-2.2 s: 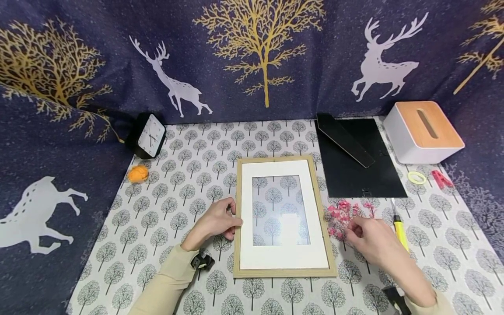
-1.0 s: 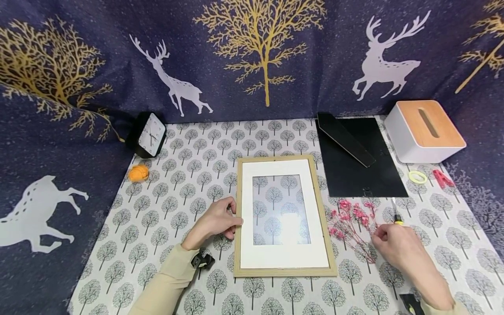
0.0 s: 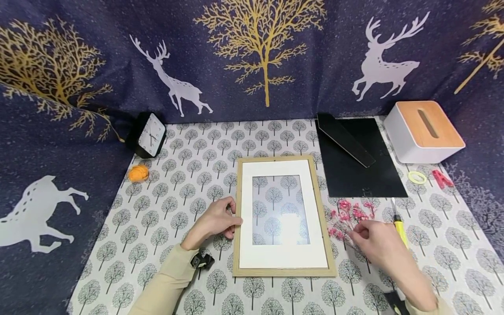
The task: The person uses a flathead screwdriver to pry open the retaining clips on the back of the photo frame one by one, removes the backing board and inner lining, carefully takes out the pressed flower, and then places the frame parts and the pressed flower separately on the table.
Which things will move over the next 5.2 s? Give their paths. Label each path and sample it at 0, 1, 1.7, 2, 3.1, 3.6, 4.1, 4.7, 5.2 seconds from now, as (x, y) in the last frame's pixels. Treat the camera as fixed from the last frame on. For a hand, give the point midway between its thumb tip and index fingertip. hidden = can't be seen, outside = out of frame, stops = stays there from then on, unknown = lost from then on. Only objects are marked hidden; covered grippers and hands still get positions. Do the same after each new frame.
white rectangular mat board: (281, 213) (281, 213) (281, 213) (281, 212) (281, 212) (281, 210) (279, 208) (264, 195) (226, 176)
left hand: (237, 221) (238, 221) (250, 236) (254, 245) (247, 223) (246, 225) (245, 227) (224, 214) (188, 196)
right hand: (351, 235) (327, 246) stops

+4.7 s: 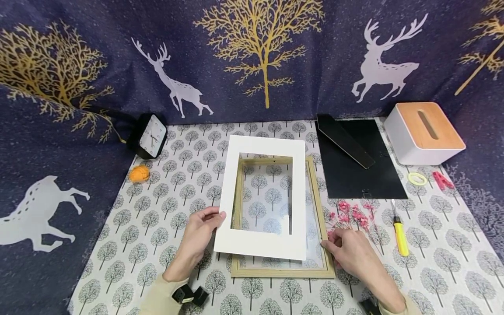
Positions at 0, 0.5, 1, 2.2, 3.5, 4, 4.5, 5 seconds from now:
white rectangular mat board: (263, 196) (226, 177) (195, 171) (191, 167) stops
left hand: (224, 214) (188, 197) (158, 184) (156, 179) (160, 182) (160, 181) (174, 177) (210, 211)

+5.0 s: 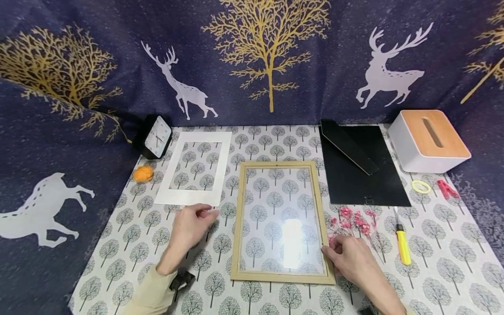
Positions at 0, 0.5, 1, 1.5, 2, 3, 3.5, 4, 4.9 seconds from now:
left hand: (212, 212) (237, 241) stops
right hand: (326, 255) (325, 255) (326, 256) (327, 256) (325, 257) (327, 272) (316, 279) (321, 276) (321, 271)

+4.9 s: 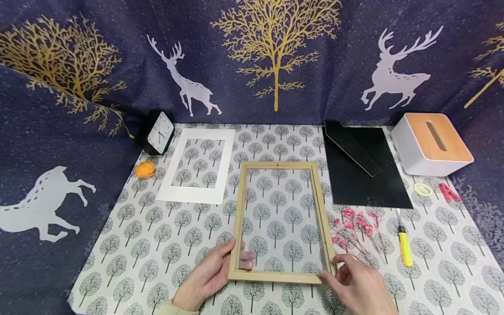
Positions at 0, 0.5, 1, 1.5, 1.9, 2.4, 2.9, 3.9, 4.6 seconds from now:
light wooden photo frame: (281, 220) (281, 221) (282, 222) (283, 224) (283, 223) (285, 222) (284, 223) (280, 226) (276, 237)
clear plastic sheet: (282, 219) (282, 218) (283, 218) (284, 219) (286, 217) (288, 216) (298, 210) (338, 183) (317, 158)
left hand: (240, 242) (242, 245) (242, 246) (242, 247) (243, 247) (244, 251) (246, 256) (236, 258) (226, 273)
right hand: (324, 271) (327, 259) (315, 264) (319, 261) (323, 260) (313, 260) (328, 251) (390, 198) (358, 140)

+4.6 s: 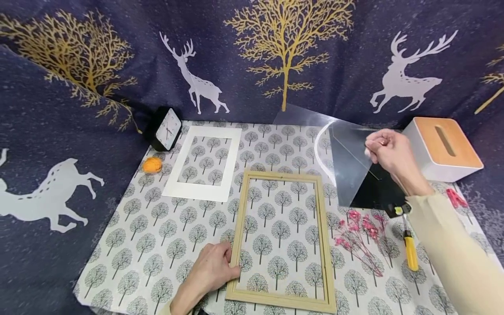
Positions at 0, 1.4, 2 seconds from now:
clear plastic sheet: (324, 159) (290, 150) (289, 151)
right hand: (367, 142) (324, 128) (320, 133)

